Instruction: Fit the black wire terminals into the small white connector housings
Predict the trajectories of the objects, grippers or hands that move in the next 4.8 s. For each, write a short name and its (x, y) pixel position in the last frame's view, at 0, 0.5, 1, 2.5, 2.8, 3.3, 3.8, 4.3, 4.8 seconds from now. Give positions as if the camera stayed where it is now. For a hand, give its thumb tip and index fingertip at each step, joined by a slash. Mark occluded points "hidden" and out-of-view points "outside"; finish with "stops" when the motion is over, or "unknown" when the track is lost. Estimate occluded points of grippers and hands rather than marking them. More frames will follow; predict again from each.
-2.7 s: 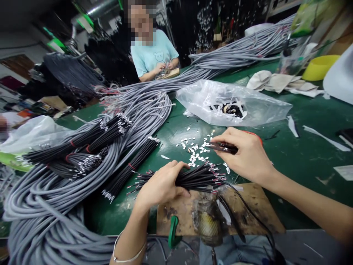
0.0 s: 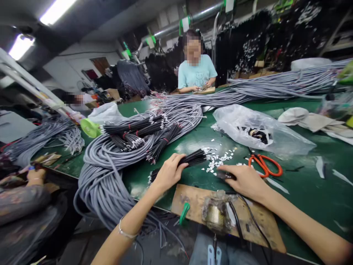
small dark thread snips: (225, 175) (245, 154) (246, 165) (250, 169) (245, 172) (243, 169) (242, 174) (243, 174) (241, 171)
black wire bundle with white tips: (179, 164) (196, 176) (202, 175) stops
short black wire: hidden hidden (218, 166) (212, 166) (212, 167) (209, 164) (212, 168) (211, 168) (209, 167)
left hand: (185, 162)/(186, 156) (222, 186)/(218, 176) (226, 168)/(221, 174) (225, 162)/(220, 173) (224, 162)/(222, 174) (224, 163)/(221, 165) (222, 168)/(223, 174) (224, 167)/(217, 174) (223, 165)/(217, 172)
right hand: (228, 175)/(219, 168) (245, 155)/(238, 148) (232, 157)/(230, 168) (234, 165)/(227, 161) (235, 169)/(225, 161) (232, 166)/(228, 154) (230, 170)/(223, 162) (235, 170)/(228, 162) (229, 166)/(224, 158)

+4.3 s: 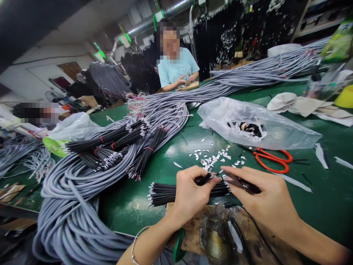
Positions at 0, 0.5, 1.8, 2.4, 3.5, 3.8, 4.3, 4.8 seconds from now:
small dark thread snips: (243, 184) (240, 181) (244, 177) (241, 176) (244, 179) (241, 182) (247, 170) (239, 175)
short black wire: (204, 180) (201, 179) (204, 182) (200, 172) (199, 176) (205, 181) (206, 183) (199, 171)
left hand: (219, 176)/(212, 186) (216, 174)/(211, 184) (221, 181)/(221, 180) (213, 171)/(214, 178) (218, 174)/(216, 183) (226, 185)/(218, 185) (226, 185)/(229, 197) (214, 171)/(211, 173)
right hand: (231, 179)/(222, 170) (224, 176)/(217, 165) (229, 177)/(221, 178) (230, 174)/(220, 166) (226, 174)/(217, 170) (225, 180)/(220, 177) (230, 169)/(225, 168) (223, 171)/(218, 161)

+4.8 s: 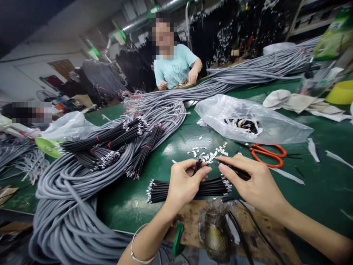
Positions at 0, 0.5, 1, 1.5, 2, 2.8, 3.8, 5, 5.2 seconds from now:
small dark thread snips: (236, 170) (235, 175) (235, 173) (242, 164) (234, 173) (241, 172) (239, 175) stops
short black wire: (197, 167) (197, 171) (201, 175) (203, 179) (198, 170) (197, 171) (203, 177) stops
left hand: (212, 167)/(209, 169) (213, 169)/(206, 171) (218, 172)/(211, 175) (223, 180)/(224, 189) (213, 170)/(209, 175) (215, 171)/(213, 181) (219, 174)/(216, 174) stops
right hand: (221, 166)/(215, 157) (219, 170)/(212, 168) (218, 172)/(216, 168) (227, 163)/(224, 167) (219, 169)/(213, 160) (222, 168)/(216, 166) (225, 174)/(217, 169) stops

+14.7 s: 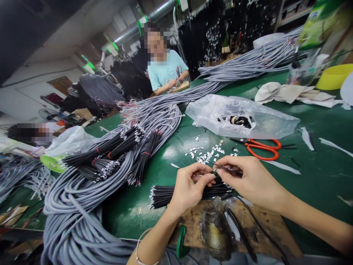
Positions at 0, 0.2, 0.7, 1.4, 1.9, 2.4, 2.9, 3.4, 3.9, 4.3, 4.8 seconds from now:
small dark thread snips: (232, 171) (231, 172) (227, 165) (233, 158) (233, 169) (230, 165) (230, 171) (235, 164) (225, 160) (235, 168) (244, 157)
short black wire: (206, 174) (208, 174) (211, 180) hidden hidden hidden hidden hidden hidden hidden hidden
left hand: (216, 175)/(214, 175) (216, 175)/(213, 175) (218, 176)/(219, 185) (208, 175)/(208, 181) (223, 190)/(220, 179) (210, 166)/(212, 164) (211, 168)/(211, 168) (211, 167)/(212, 168) (221, 181)/(223, 181) (216, 175)/(221, 181) (207, 172)/(210, 170)
right hand: (219, 170)/(213, 172) (219, 170)/(214, 172) (228, 165)/(218, 164) (228, 158)/(221, 157) (233, 170)/(233, 176) (216, 163)/(211, 156) (217, 165)/(209, 163) (220, 162)/(216, 160) (214, 165)/(225, 176) (228, 159)/(222, 168) (240, 155)/(232, 156)

